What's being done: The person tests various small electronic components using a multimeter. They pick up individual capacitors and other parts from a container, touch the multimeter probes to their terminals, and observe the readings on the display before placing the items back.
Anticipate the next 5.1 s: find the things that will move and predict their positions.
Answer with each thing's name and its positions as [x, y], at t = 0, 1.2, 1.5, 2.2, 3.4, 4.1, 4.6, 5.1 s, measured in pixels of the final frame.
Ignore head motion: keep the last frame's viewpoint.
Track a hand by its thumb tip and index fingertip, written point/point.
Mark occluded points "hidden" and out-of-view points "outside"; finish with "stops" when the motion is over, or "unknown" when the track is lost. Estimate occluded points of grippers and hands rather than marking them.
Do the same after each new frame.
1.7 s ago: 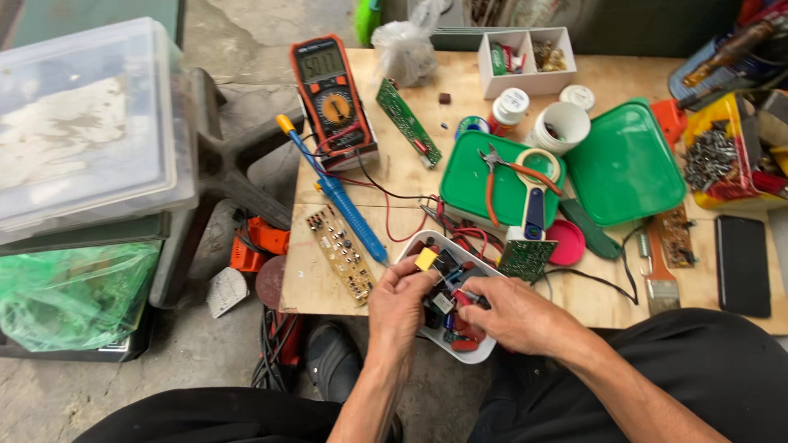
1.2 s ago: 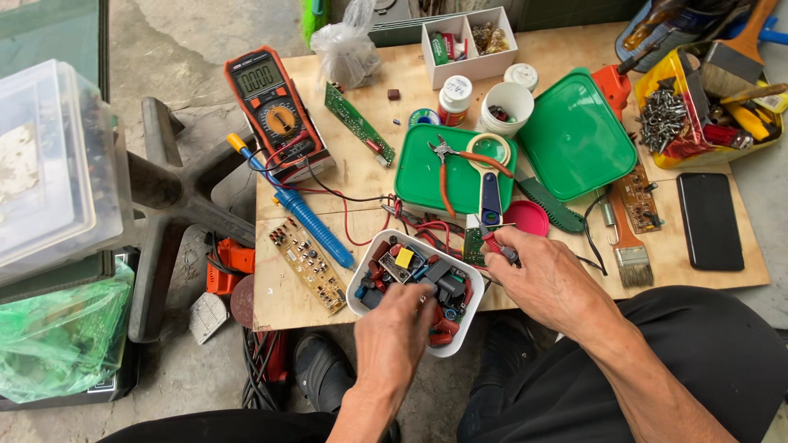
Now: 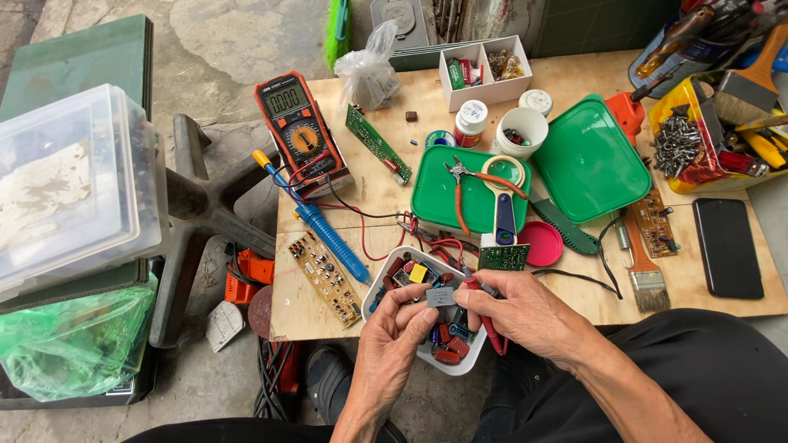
red and black multimeter probes: [483, 304] [479, 302] [479, 302] [480, 302] [512, 267] stops
left hand: [431, 313]/[430, 289] [440, 318]/[439, 290] [437, 318]/[439, 291] [439, 317]/[439, 291] [439, 305]/[433, 293] [394, 303]/[388, 283] [468, 325]/[446, 326] [482, 306]/[472, 311]
right hand: [455, 289]/[473, 324] [454, 290]/[469, 324] [454, 292]/[467, 322] [455, 291]/[466, 318] [490, 260]/[499, 297] [494, 268]/[511, 287] [498, 268]/[519, 287] [496, 270]/[520, 282]

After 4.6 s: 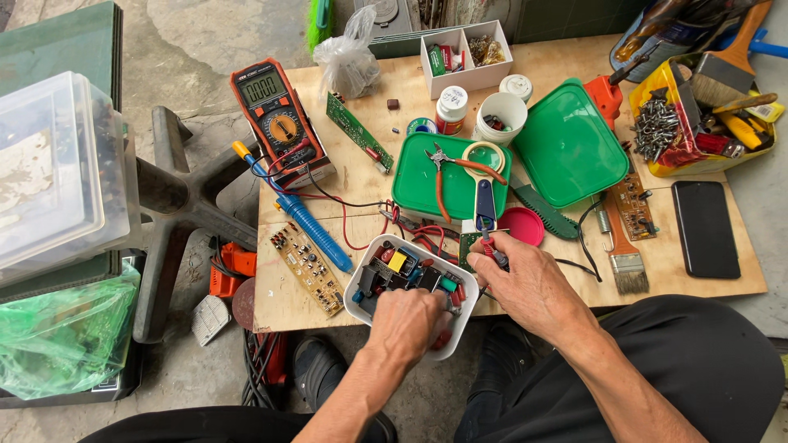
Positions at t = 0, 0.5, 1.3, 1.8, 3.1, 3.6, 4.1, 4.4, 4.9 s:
red-brown film capacitor: hidden hidden hidden [462, 291] [435, 280] stops
red and black multimeter probes: [491, 252] [489, 253] [485, 253] [485, 256] [465, 269] stops
left hand: [451, 314]/[430, 315] [465, 295]/[455, 300] [455, 305]/[451, 309] [454, 295]/[465, 290] [441, 287]/[445, 294] [441, 289]/[449, 294] [441, 290]/[447, 295] [439, 289]/[449, 295] [431, 285]/[449, 308]
right hand: [477, 256]/[497, 274] [475, 259]/[499, 270] [470, 259]/[491, 273] [472, 259]/[492, 278] [440, 268]/[447, 283] [441, 270]/[442, 280] [441, 269]/[449, 284] [439, 268]/[451, 289] [440, 273]/[441, 285]

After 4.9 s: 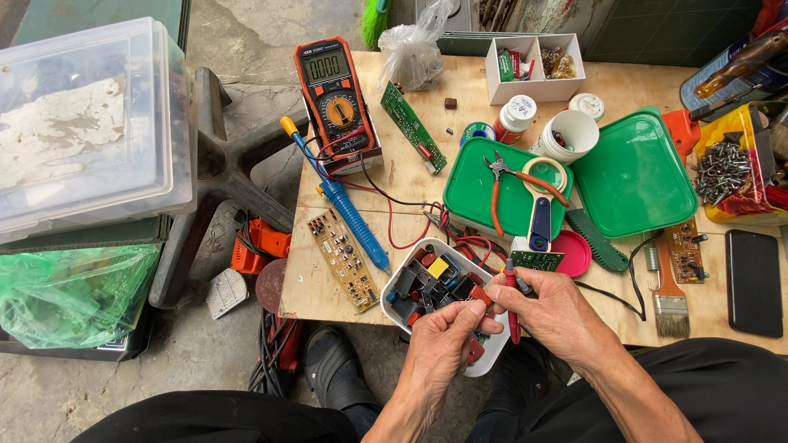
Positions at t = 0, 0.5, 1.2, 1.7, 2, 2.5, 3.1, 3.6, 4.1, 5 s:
left hand: [480, 298]/[496, 325] [479, 300]/[494, 315] [481, 300]/[497, 322] [484, 306]/[496, 322] [472, 295]/[480, 297] [470, 298]/[479, 295] [471, 298]/[476, 292] [472, 299]/[478, 293] stops

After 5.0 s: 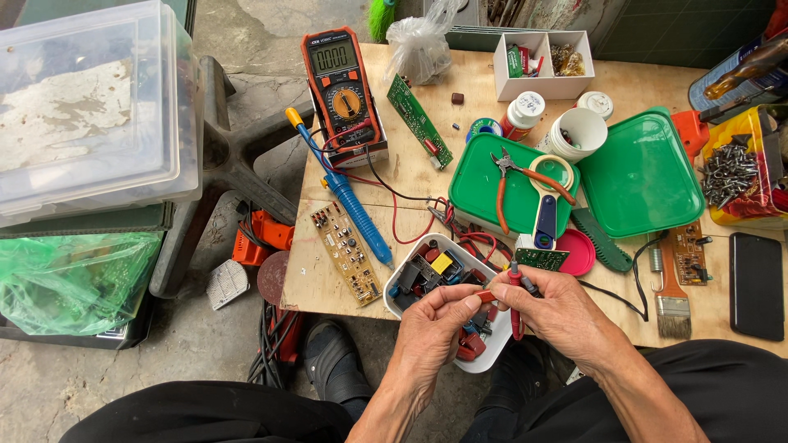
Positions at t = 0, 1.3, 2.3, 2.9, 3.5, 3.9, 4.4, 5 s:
red-brown film capacitor: [485, 297] [452, 265] [441, 261] [452, 265] stops
red and black multimeter probes: [518, 288] [473, 315] [469, 312] [473, 306] [470, 302] [471, 305] [463, 296] [462, 295]
left hand: [477, 296]/[484, 293] [447, 274]/[450, 272] [451, 276]/[442, 264] [459, 283]/[455, 263] [461, 278]/[455, 258] [458, 280]/[453, 259] [457, 278]/[443, 254] [455, 277]/[436, 251]
right hand: [495, 286]/[492, 299] [454, 319]/[475, 350] [463, 305]/[464, 299] [479, 275]/[467, 265] [479, 271]/[465, 266] [477, 275]/[464, 275] stops

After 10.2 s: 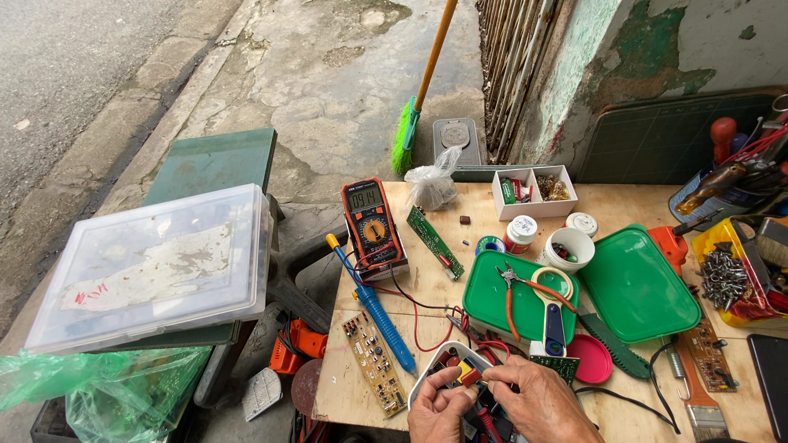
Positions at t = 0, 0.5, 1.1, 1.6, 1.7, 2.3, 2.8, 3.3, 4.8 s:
red-brown film capacitor: [470, 378] [460, 366] [457, 373] hidden hidden hidden hidden hidden hidden
red and black multimeter probes: [485, 412] [485, 411] [541, 397] [547, 386] [547, 385] [544, 388] [538, 390] [537, 391] [515, 413]
left hand: [474, 389]/[459, 370] [464, 380]/[459, 367] [471, 412]/[475, 386] [500, 439]/[493, 419] [498, 424]/[492, 415] outside/[479, 440] [488, 433]/[484, 425] [481, 433]/[483, 426] [503, 434]/[495, 412]
right hand: [494, 383]/[477, 379] [491, 390]/[484, 388] [537, 408]/[549, 427] [549, 396]/[571, 416] [548, 394]/[570, 417] [544, 396]/[556, 415] [539, 399]/[547, 416] [537, 402]/[551, 418] [500, 412]/[518, 442]

